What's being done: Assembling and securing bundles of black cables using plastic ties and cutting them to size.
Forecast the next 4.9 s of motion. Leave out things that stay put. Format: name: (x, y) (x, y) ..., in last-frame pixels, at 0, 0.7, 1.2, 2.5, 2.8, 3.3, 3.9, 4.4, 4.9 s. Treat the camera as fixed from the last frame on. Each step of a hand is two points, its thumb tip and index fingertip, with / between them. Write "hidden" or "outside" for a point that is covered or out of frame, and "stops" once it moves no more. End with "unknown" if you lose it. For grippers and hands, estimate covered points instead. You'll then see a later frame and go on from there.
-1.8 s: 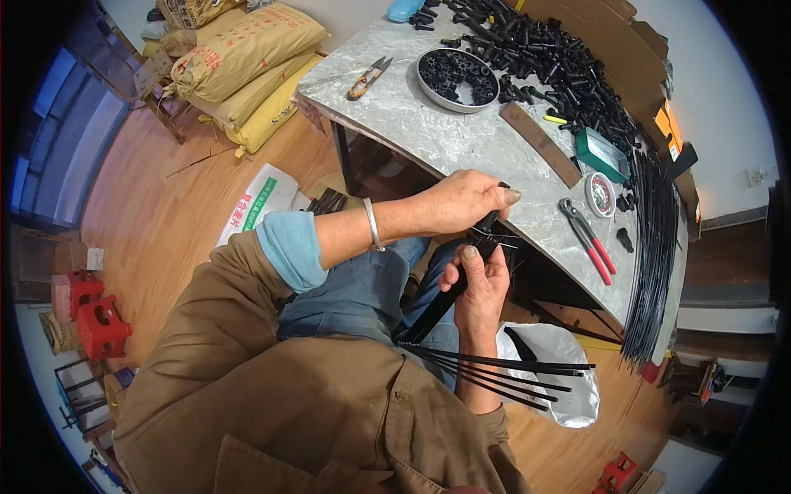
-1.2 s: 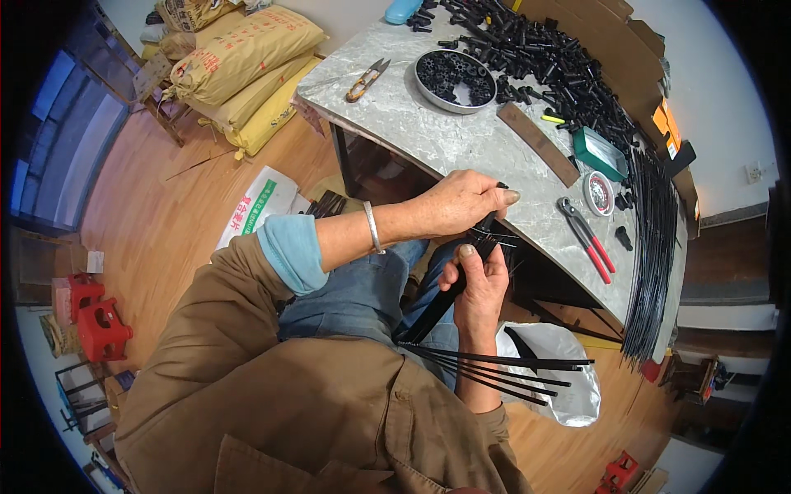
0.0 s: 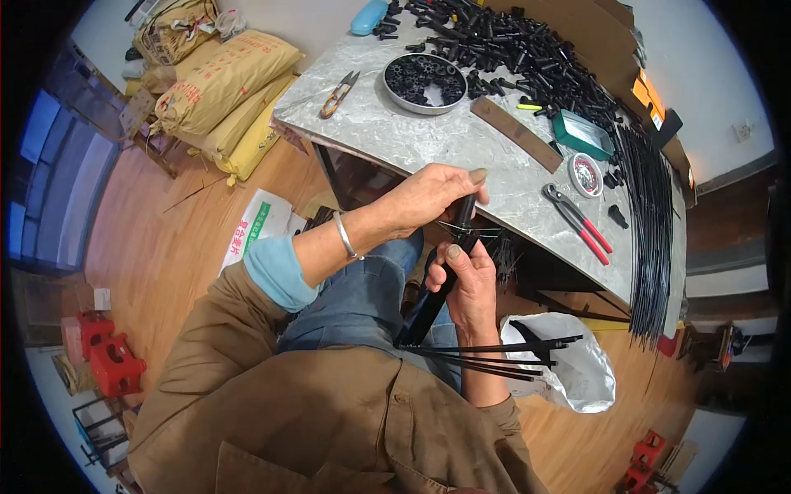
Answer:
bundle of black ribs with plastic hub: (435, 296) (445, 287) (452, 295) (440, 269) (442, 269) (439, 272) (437, 272) (431, 268) (430, 269)
left hand: (483, 179)/(480, 210) (463, 246)/(471, 225) (473, 269)/(488, 248) (473, 229)/(472, 213) (469, 230)/(468, 212) (460, 238)/(465, 216) (463, 243)/(469, 229) (460, 229)/(465, 216) (456, 221)/(466, 212)
right hand: (454, 246)/(450, 239) (449, 259)/(448, 259) (474, 278)/(443, 255) (456, 233)/(471, 212) (459, 242)/(466, 253) (458, 241)/(454, 249) (449, 247)/(447, 254) (444, 234)/(444, 250) (443, 240)/(443, 250)

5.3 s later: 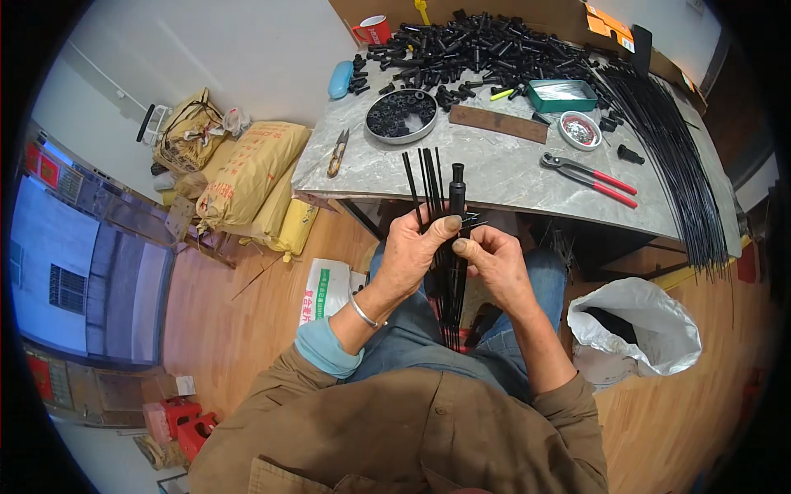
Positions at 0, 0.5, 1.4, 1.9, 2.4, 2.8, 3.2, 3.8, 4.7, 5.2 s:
left hand: (455, 221)/(461, 211) (454, 222)/(458, 211) (450, 222)/(455, 217) (450, 223)/(457, 222) (448, 223)/(461, 218) (447, 215)/(457, 209) (448, 218)/(465, 214) (453, 214)/(475, 219) (455, 208)/(473, 215) (453, 210)/(467, 215)
right hand: (454, 242)/(463, 249) (455, 241)/(465, 252) (458, 238)/(465, 253) (457, 242)/(461, 256) (454, 243)/(464, 256) (450, 239)/(458, 253) (452, 243)/(466, 258) (456, 238)/(465, 218) (473, 227)/(473, 221) (477, 240)/(472, 247)

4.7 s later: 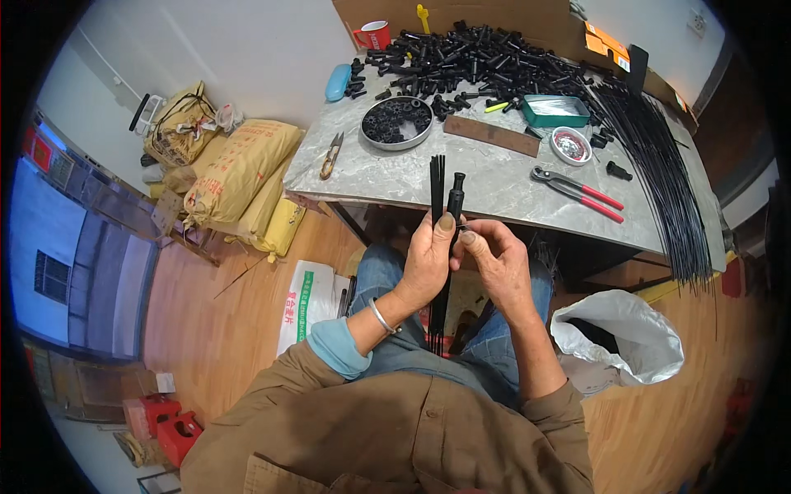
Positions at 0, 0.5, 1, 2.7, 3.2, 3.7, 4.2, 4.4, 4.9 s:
bundle of black ribs with plastic hub: (444, 264) (438, 261) (440, 262) (449, 264) (446, 263) (451, 262) (463, 269) (459, 268) (456, 268)
red-handled pincers: (576, 191) (576, 191) (576, 191) (513, 262) (509, 264) (500, 277) (502, 319) (507, 310) (514, 294)
left hand: (448, 215)/(464, 224) (446, 217)/(460, 223) (442, 221)/(460, 223) (468, 220)/(476, 231) (464, 217)/(470, 232) (467, 220)/(474, 229) (479, 231)/(479, 239) (475, 229)/(482, 244) (466, 227)/(481, 251)
right hand: (464, 235)/(464, 229) (468, 247)/(462, 255) (471, 240)/(467, 243) (524, 284)/(532, 277) (539, 290)/(529, 266) (514, 299)/(514, 283) (508, 318)/(506, 330) (506, 331)/(506, 318) (521, 316)/(524, 305)

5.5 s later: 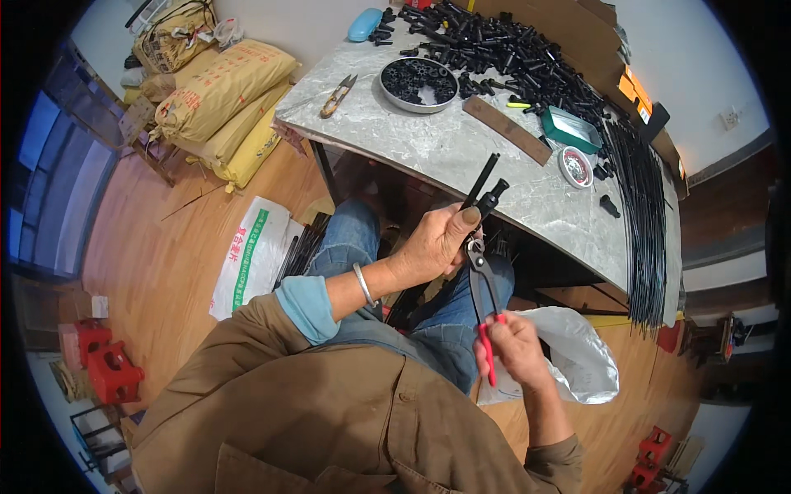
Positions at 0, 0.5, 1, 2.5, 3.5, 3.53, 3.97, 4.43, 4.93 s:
red-handled pincers: (487, 309) (488, 311) (485, 308) (516, 273) (485, 307) (485, 307) (490, 318) (490, 314) (486, 312)
left hand: (473, 210)/(475, 239) (475, 213)/(478, 241) (474, 213)/(478, 246) (484, 214)/(474, 231) (473, 208)/(471, 236) (472, 209)/(470, 238) (485, 221)/(478, 243) (481, 216)/(479, 242) (484, 213)/(480, 235)
right hand: (494, 317)/(486, 326) (487, 332)/(467, 335) (481, 325)/(466, 342) (533, 301)/(546, 283) (486, 333)/(484, 323) (482, 338)/(480, 329) (505, 335)/(489, 346) (502, 329)/(487, 346) (496, 327)/(477, 342)

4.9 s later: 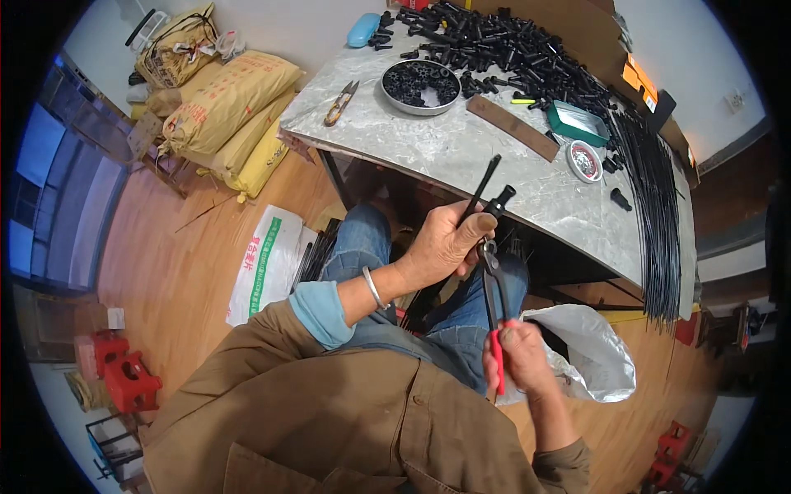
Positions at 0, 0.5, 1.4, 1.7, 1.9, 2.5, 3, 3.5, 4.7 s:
bundle of black ribs with plastic hub: (450, 252) (449, 254) (454, 249) (444, 231) (444, 221) (445, 211) (447, 227) (454, 254) (447, 248)
red-handled pincers: (497, 314) (508, 301) (499, 304) (517, 260) (583, 184) (588, 149) (608, 163) (534, 213) (518, 214)
left hand: (489, 214)/(488, 236) (487, 212)/(487, 244) (484, 204)/(488, 248) (468, 177)/(480, 210) (465, 167)/(477, 198) (462, 167)/(477, 203) (474, 183)/(485, 213) (473, 210)/(488, 216) (463, 196)/(485, 207)
right hand: (507, 328)/(489, 344) (498, 323)/(495, 317) (491, 318)/(484, 338) (523, 277)/(525, 263) (593, 201)/(597, 193) (593, 165)/(598, 167) (595, 158)/(588, 163) (501, 211)/(484, 217) (485, 220)/(474, 224)

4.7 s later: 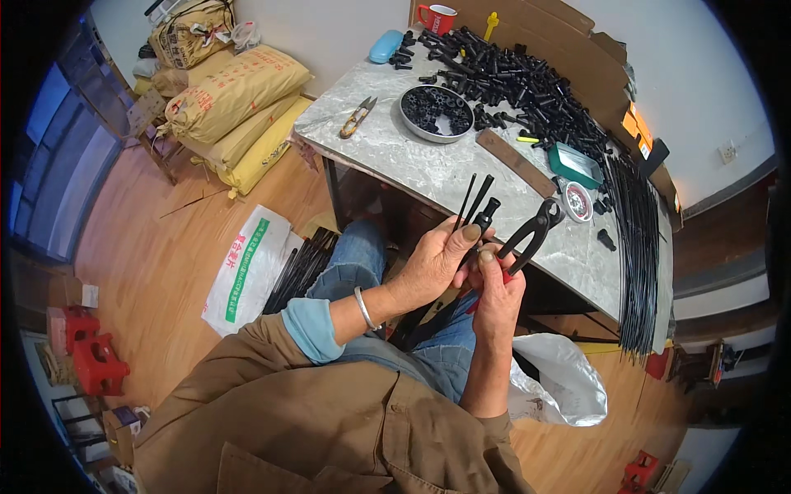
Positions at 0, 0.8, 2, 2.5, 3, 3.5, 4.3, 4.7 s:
bundle of black ribs with plastic hub: (450, 272) (448, 270) (443, 257) (454, 267) (445, 261) (449, 263) (433, 240) (387, 176)
red-handled pincers: (519, 247) (519, 249) (506, 333) (493, 329) (486, 319) (507, 323) (520, 222) (535, 224)
left hand: (473, 226)/(488, 237) (474, 227)/(489, 238) (472, 208)/(479, 263) (481, 218)/(486, 273) (471, 214)/(477, 258) (478, 218)/(482, 264) (476, 190)/(459, 198) (330, 76)/(333, 102)
right hand: (488, 249)/(477, 252) (490, 248)/(476, 250) (493, 353)/(485, 345) (486, 339)/(470, 324) (474, 332)/(472, 328) (495, 338)/(488, 327) (505, 232)/(530, 228) (465, 294)/(470, 275)

